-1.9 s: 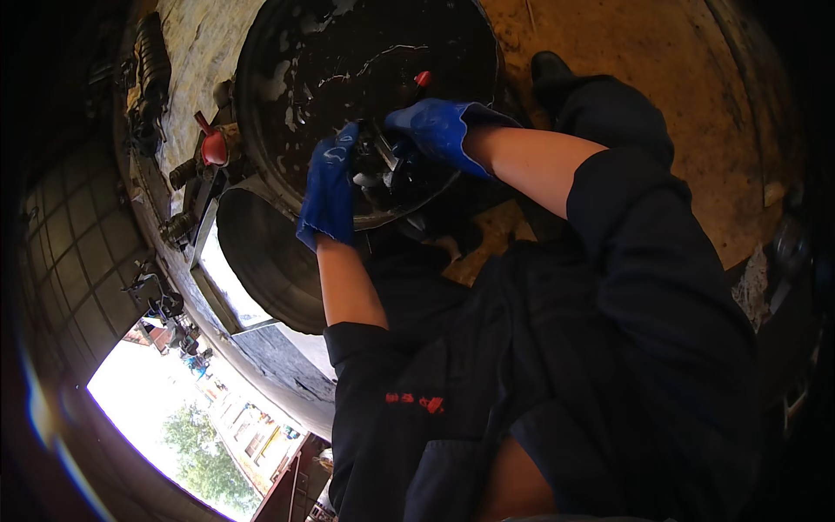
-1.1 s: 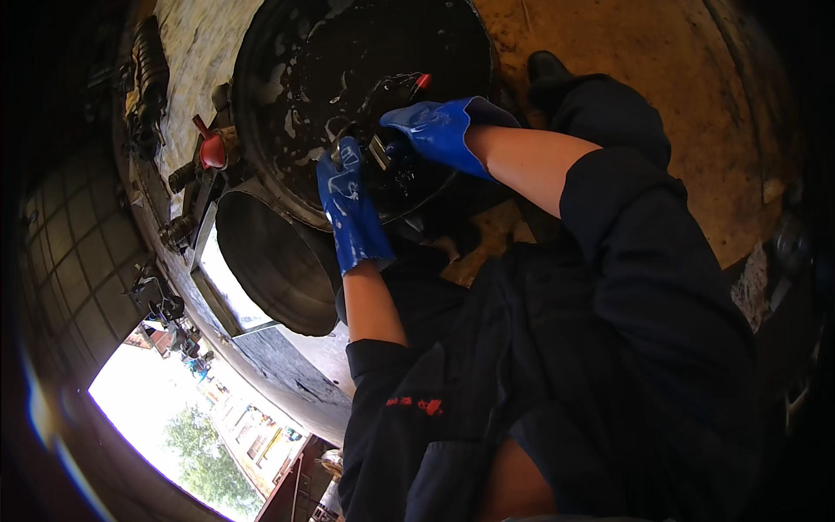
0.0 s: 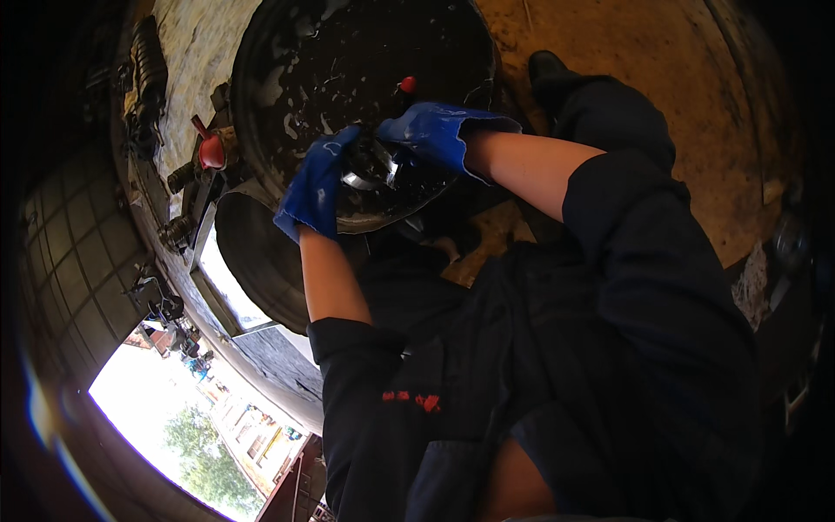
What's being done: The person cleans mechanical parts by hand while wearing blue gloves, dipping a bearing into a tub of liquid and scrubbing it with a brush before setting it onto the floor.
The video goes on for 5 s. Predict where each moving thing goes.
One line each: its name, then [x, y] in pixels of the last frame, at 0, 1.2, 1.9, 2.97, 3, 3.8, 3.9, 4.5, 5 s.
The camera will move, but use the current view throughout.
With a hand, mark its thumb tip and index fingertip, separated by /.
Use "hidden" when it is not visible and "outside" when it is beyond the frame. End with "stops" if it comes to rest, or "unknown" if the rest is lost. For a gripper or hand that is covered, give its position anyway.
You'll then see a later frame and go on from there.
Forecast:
red-tipped cleaning brush: [394, 120] [373, 156] [375, 131] [435, 93] [437, 95] [451, 95] [451, 94] [464, 82] [464, 81]
round steel bearing with holes: [367, 162] [367, 159] [367, 156] [358, 147] [359, 150] [342, 154] [348, 152] [335, 155] [335, 155]
left hand: [356, 125]/[365, 132] [361, 124]/[367, 129] [365, 124]/[369, 130] [362, 147]/[367, 139] [360, 148]/[366, 140] [327, 168]/[334, 152] [330, 165]/[338, 149] [321, 166]/[329, 147] [320, 163]/[326, 143]
right hand: [402, 134]/[393, 135] [385, 153]/[393, 141] [384, 151]/[390, 144] [439, 108]/[438, 95] [441, 108]/[441, 94] [440, 104]/[449, 93] [439, 106]/[451, 95] [450, 94]/[458, 86] [453, 92]/[459, 86]

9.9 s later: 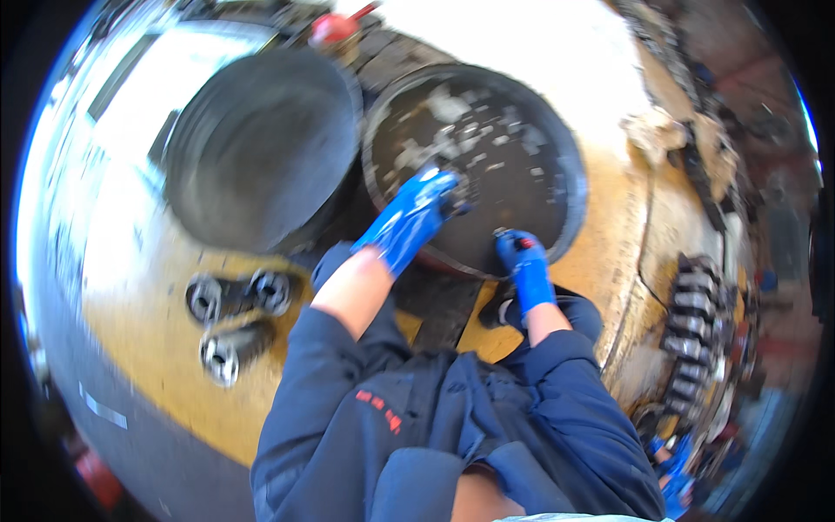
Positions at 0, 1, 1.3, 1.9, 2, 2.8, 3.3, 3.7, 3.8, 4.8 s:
round steel bearing with holes: [447, 191] [250, 281] [280, 303] [275, 294] [270, 296] [267, 287] [262, 292] [262, 286] [264, 286] [257, 288]
left hand: [455, 175]/[457, 168] [231, 288]/[238, 274] [269, 296]/[271, 293] [263, 298]/[269, 296] [263, 296]/[270, 296] [262, 291]/[270, 292] [269, 313]/[259, 300] [269, 280]/[274, 269] [274, 277]/[274, 270] [265, 276]/[264, 269]

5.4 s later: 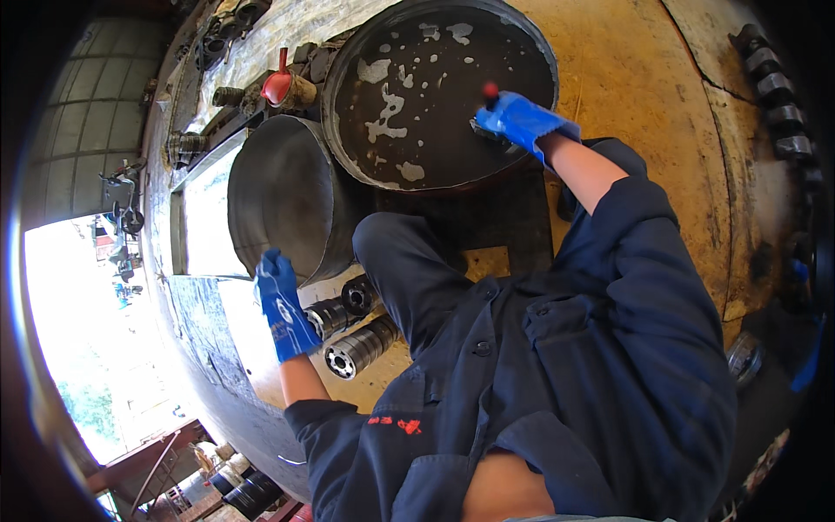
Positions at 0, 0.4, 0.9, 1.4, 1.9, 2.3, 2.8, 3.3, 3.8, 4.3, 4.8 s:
red-tipped cleaning brush: [487, 107] [510, 68] [505, 40] [505, 31] [492, 42] [477, 91] [439, 118] [439, 110] [454, 99] [454, 123] [452, 150]
round steel bearing with holes: hidden hidden hidden hidden [438, 114] [422, 146] [424, 162] [426, 153] [420, 147] [419, 142] [429, 138]
left hand: [285, 254]/[281, 248] [418, 149]/[406, 132] [484, 126]/[492, 113] [490, 125]/[490, 115] [443, 120]/[432, 111] [423, 145]/[419, 144] [423, 163]/[417, 159] [428, 156]/[421, 148] [419, 141]/[416, 146] [400, 126]/[412, 135] [419, 114]/[420, 131]
right hand: [485, 112]/[494, 115] [494, 69]/[501, 81] [493, 42]/[497, 42] [497, 37]/[505, 44] [489, 57]/[495, 61] [472, 98]/[483, 105] [421, 128]/[418, 130] [427, 121]/[438, 131] [451, 108]/[456, 118] [441, 130]/[451, 149] [448, 148]/[439, 131]

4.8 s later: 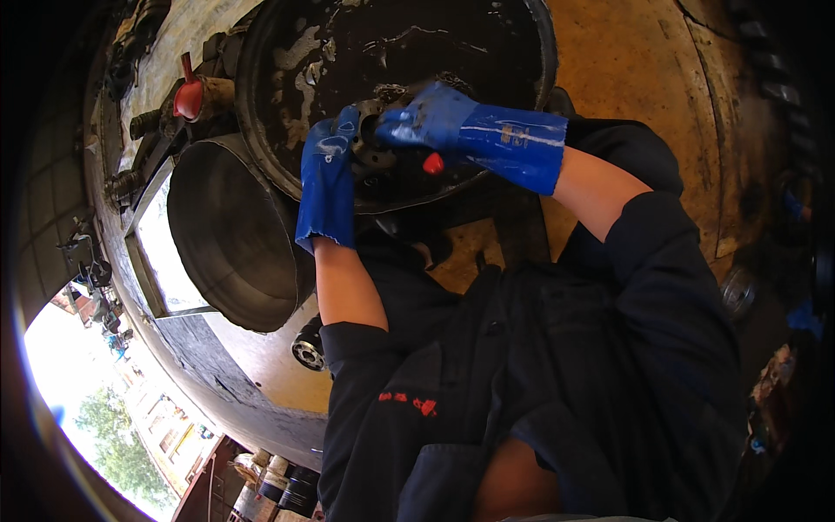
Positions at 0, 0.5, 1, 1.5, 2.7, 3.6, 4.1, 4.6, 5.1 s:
red-tipped cleaning brush: [407, 141] [388, 104] [435, 71] [399, 92] [406, 155] [410, 98] [396, 138] [401, 105] [423, 92]
left hand: [353, 109]/[359, 125] [356, 108]/[360, 126] [342, 116]/[352, 132] [344, 119]/[350, 130] [344, 114]/[353, 128] [354, 111]/[350, 122] [355, 112]/[354, 126] [360, 117]/[352, 128] [374, 121]/[349, 135]
right hand: [401, 141]/[384, 120] [383, 122]/[390, 117] [442, 98]/[429, 101] [396, 123]/[389, 126] [380, 158]/[373, 128] [400, 112]/[387, 103] [390, 134]/[381, 123] [400, 123]/[399, 123] [410, 124]/[402, 131]

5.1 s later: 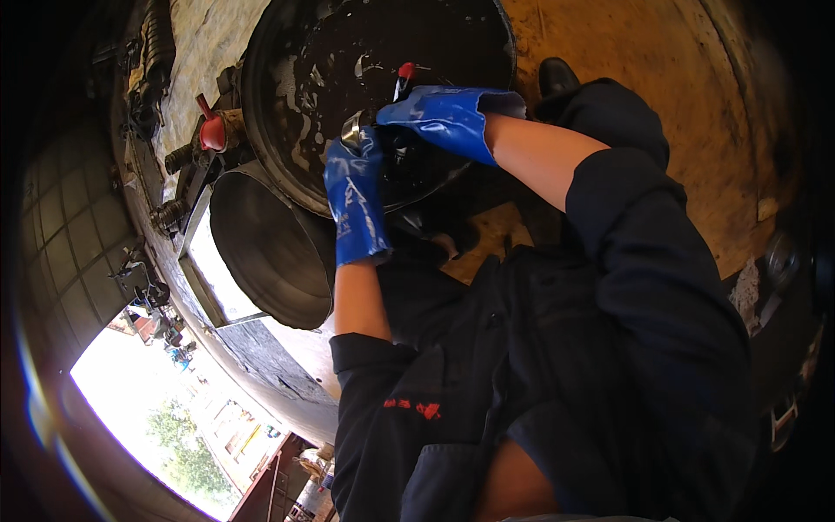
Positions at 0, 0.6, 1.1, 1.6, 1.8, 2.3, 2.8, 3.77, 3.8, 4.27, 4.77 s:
red-tipped cleaning brush: [399, 98] [379, 130] [400, 112] [393, 110] [405, 110] [367, 130] [369, 123] [377, 110] [387, 101] [396, 69] [390, 67]
left hand: [365, 133]/[349, 148] [366, 121]/[354, 125] [365, 133]/[359, 135] [364, 146]/[363, 147] [356, 146]/[354, 151] [356, 136]/[355, 143] [353, 135]/[358, 143] [351, 140]/[355, 151] [358, 136]/[361, 147] [384, 149]/[367, 133] [389, 154]/[363, 133]
right hand: [392, 131]/[390, 137] [379, 142]/[389, 139] [397, 133]/[396, 135] [383, 138]/[393, 140] [384, 131]/[374, 137] [375, 146]/[392, 145] [378, 143]/[384, 133] [382, 134]/[386, 131] [391, 128]/[390, 128] [379, 83]/[395, 95] [384, 82]/[400, 92]

